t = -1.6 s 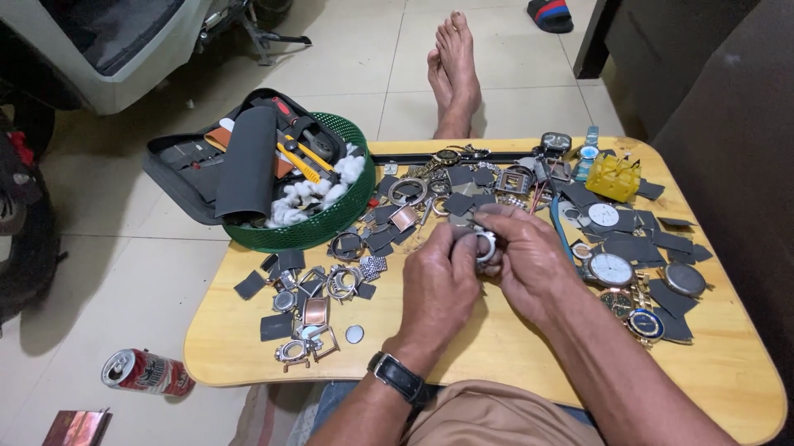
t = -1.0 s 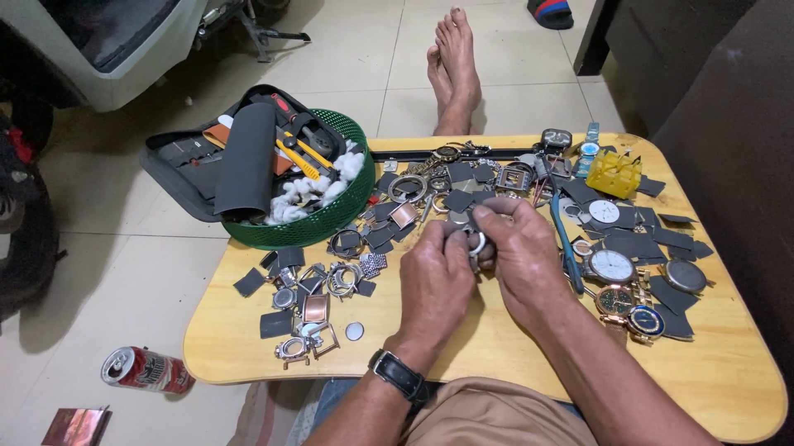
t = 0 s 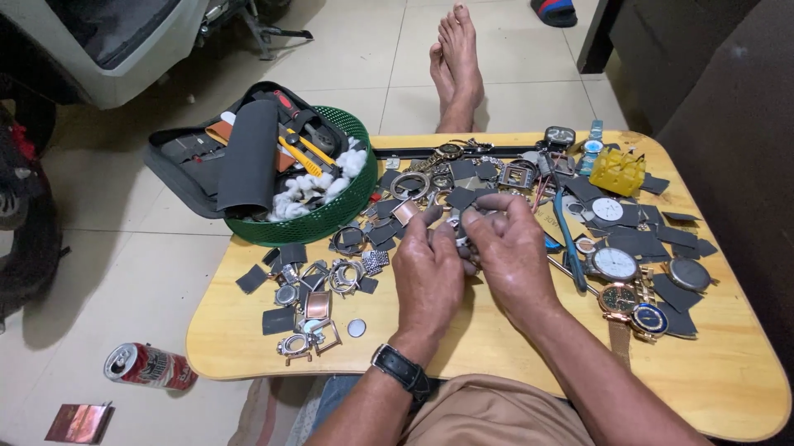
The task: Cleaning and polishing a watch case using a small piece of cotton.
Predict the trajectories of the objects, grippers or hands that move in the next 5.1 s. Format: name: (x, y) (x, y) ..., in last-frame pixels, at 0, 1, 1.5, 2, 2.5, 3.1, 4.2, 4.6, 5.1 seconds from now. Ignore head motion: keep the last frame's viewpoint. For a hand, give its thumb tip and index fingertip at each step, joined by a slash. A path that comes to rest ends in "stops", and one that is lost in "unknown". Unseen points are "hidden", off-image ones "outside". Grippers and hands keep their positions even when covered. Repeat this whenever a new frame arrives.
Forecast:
silver ring-shaped watch case: (459, 230) (457, 235) (457, 232) (436, 218) (452, 221) (459, 215) (438, 210) (430, 217) (435, 216)
blue-handled brush: (567, 240) (567, 240) (567, 240) (567, 240) (546, 230) (549, 170) (467, 226) (462, 227) (459, 228)
left hand: (442, 227)/(443, 214) (438, 225)/(448, 223) (440, 226)/(447, 221) (423, 215)/(431, 211) (443, 216)/(451, 224) (444, 212)/(446, 209) (426, 201)/(428, 201) (410, 197)/(424, 211) (423, 200)/(427, 196)
right hand: (470, 217)/(482, 201) (470, 221)/(470, 212) (468, 216)/(473, 204) (480, 227)/(473, 213) (560, 204)/(564, 181) (566, 193)/(562, 160) (476, 238)/(468, 237) (475, 245)/(467, 244) (471, 242)/(465, 242)

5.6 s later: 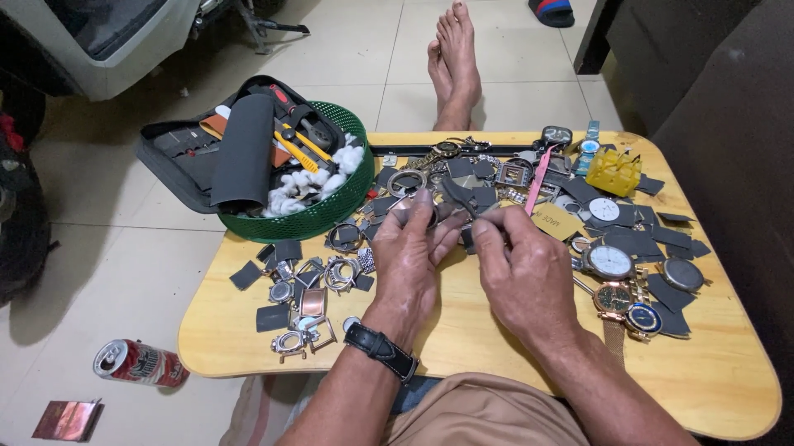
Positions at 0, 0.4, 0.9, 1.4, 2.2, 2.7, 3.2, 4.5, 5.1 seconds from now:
silver ring-shaped watch case: (431, 214) (430, 214) (440, 217) (446, 215) (456, 222) (444, 226) (460, 213) hidden hidden
blue-handled brush: (476, 216) (462, 235) (479, 218) (553, 178) (587, 202) stops
white-dial silver watch: (609, 260) (609, 260) (609, 260) (609, 260) (609, 260) (609, 260) (601, 256) (479, 212) (476, 212)
left hand: (422, 191)/(423, 208) (410, 209)/(422, 204) (422, 212)/(430, 205) (441, 216)/(435, 198) (440, 220)/(445, 206) (429, 220)/(437, 211) (431, 221)/(420, 199) (481, 227)/(458, 204) (475, 225)/(462, 204)
right hand: (487, 226)/(475, 228) (469, 244)/(466, 246) (498, 227)/(491, 222) (573, 191)/(558, 172) (521, 218)/(522, 220) (483, 238)/(479, 237) (584, 271)/(597, 223) (547, 198)/(558, 208) (545, 168)/(564, 206)

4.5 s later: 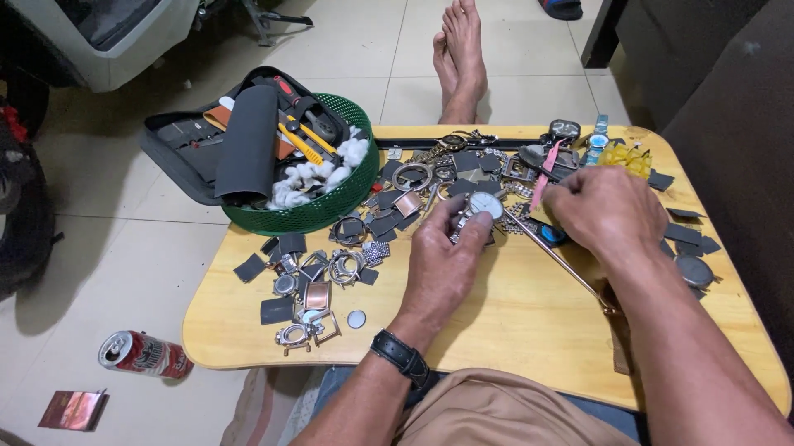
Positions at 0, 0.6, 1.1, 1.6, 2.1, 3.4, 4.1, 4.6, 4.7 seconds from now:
white-dial silver watch: (485, 207) (482, 206) (482, 206) (477, 204) hidden (444, 203) (449, 206) (468, 201) (467, 201)
pink tweezers: (543, 177) (550, 171) (517, 202) (537, 175) (386, 156) (476, 210) (477, 213) (489, 206) (482, 215)
small white cotton wad: (354, 150) (354, 150) (354, 150) (354, 150) (351, 152) (447, 194) (451, 197) (469, 193) (463, 197)
left hand: (486, 221)/(463, 198) (480, 220)/(466, 198) (478, 213)/(464, 199) (469, 214)/(464, 201) (458, 232)/(459, 214) (434, 195)/(451, 201) (437, 198)/(456, 207) (468, 220)/(454, 195) (470, 222)/(459, 199)
right hand: (554, 193)/(564, 202) (552, 161)/(571, 200) (541, 176)/(549, 202) (537, 175)/(547, 189) (391, 168)/(397, 163) (486, 228)/(478, 217) (484, 227)/(479, 224) (498, 219)/(493, 227) (492, 226)/(488, 231)

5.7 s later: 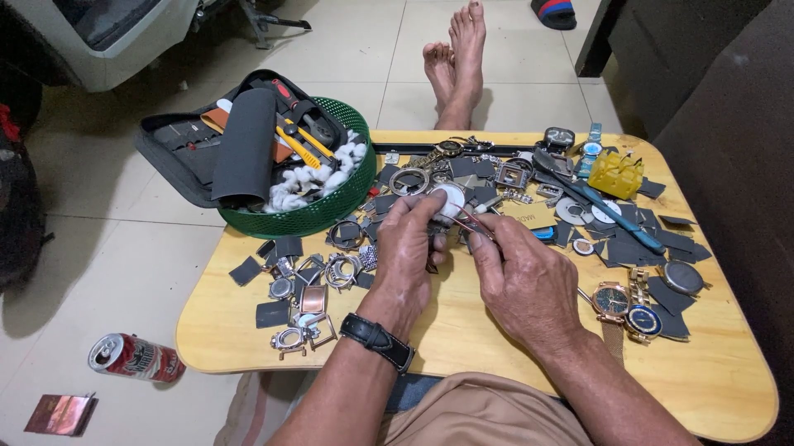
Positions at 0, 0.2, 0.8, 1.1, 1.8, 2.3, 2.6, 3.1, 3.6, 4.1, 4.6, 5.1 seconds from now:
white-dial silver watch: (448, 201) (453, 201) (445, 204) (451, 203) (461, 208) (464, 205) (453, 203) (457, 205) (458, 205) (456, 205) (458, 208) (465, 208)
pink tweezers: (473, 224) (472, 221) (477, 222) (469, 225) (477, 219) (486, 209) (474, 220) (482, 217) (486, 218) (491, 217) (482, 226) (490, 219)
small white cotton wad: (448, 207) (453, 211) (446, 210) (450, 210) (459, 201) (466, 194) (458, 202) (460, 214) (459, 214) (456, 212) (458, 217) (466, 207)
left hand: (440, 194)/(434, 202) (450, 197)/(440, 207) (434, 203)/(434, 207) (442, 203)/(438, 204) (452, 213)/(450, 206) (457, 219)/(454, 205) (450, 198)/(446, 202) (450, 202)/(447, 206) (448, 200)/(447, 205) (445, 203)/(444, 210) (448, 205)/(447, 211) (448, 204)/(456, 206)
right hand: (477, 234)/(477, 220) (478, 233)/(475, 216) (481, 230)/(475, 215) (476, 232)/(471, 217) (486, 228)/(479, 225) (495, 221)/(491, 220) (481, 232)/(478, 221) (497, 230)/(484, 219) (498, 232)/(489, 215) (506, 226)/(494, 207) (497, 238)/(484, 222) (501, 229)/(495, 218)

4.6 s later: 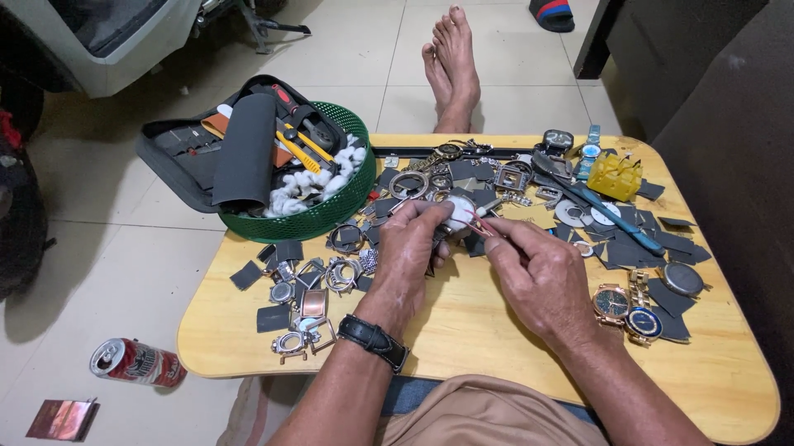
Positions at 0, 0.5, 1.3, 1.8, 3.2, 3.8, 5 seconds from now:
pink tweezers: (481, 228) (489, 221) (491, 208) (485, 213) (487, 217) (481, 228) (484, 233)
small white cotton wad: (458, 219) (466, 209) (468, 197) (462, 200) (463, 202) (461, 207) (463, 214)
right hand: (496, 240)/(484, 224) (501, 231)/(494, 220) (508, 217)/(501, 208) (499, 224)/(493, 214) (497, 233)/(491, 222) (487, 245)/(480, 232) (493, 248)/(486, 240)

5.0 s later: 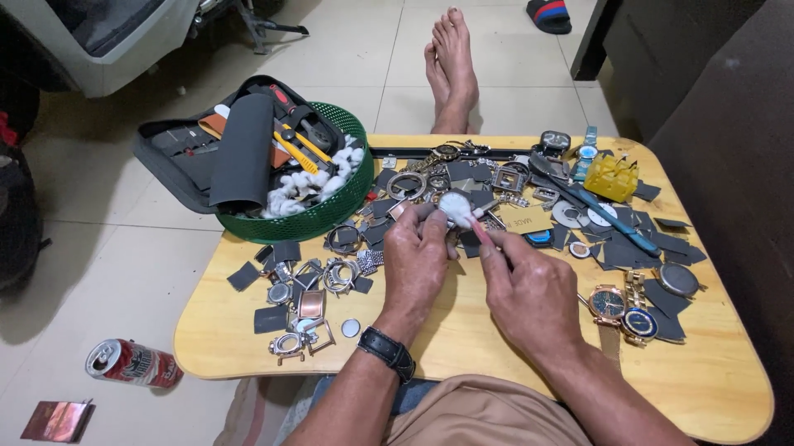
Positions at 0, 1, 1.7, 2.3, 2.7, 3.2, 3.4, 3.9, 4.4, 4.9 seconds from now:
pink tweezers: (480, 233) (481, 212) (474, 232) (488, 220) (486, 219) (480, 228) (479, 226) (473, 230) (477, 218) (483, 221)
small white cotton wad: (459, 214) (461, 197) (455, 211) (463, 204) (462, 203) (452, 209) (453, 210) (455, 213) (457, 200) (459, 201)
left hand: (438, 215)/(445, 210) (441, 215)/(448, 210) (451, 203)/(444, 209) (444, 211)/(444, 208) (449, 211)/(448, 202) (440, 195)/(434, 195) (444, 196)/(436, 195) (447, 202)/(441, 198) (449, 214)/(455, 202) (446, 215)/(449, 203)
right hand: (489, 248)/(482, 240) (487, 230)/(482, 225) (478, 241)/(473, 226) (498, 234)/(491, 226) (496, 232)/(489, 222) (485, 241)/(484, 223) (481, 243)/(481, 224) (478, 242)/(473, 224) (486, 234)/(480, 223) (487, 235)/(484, 228)

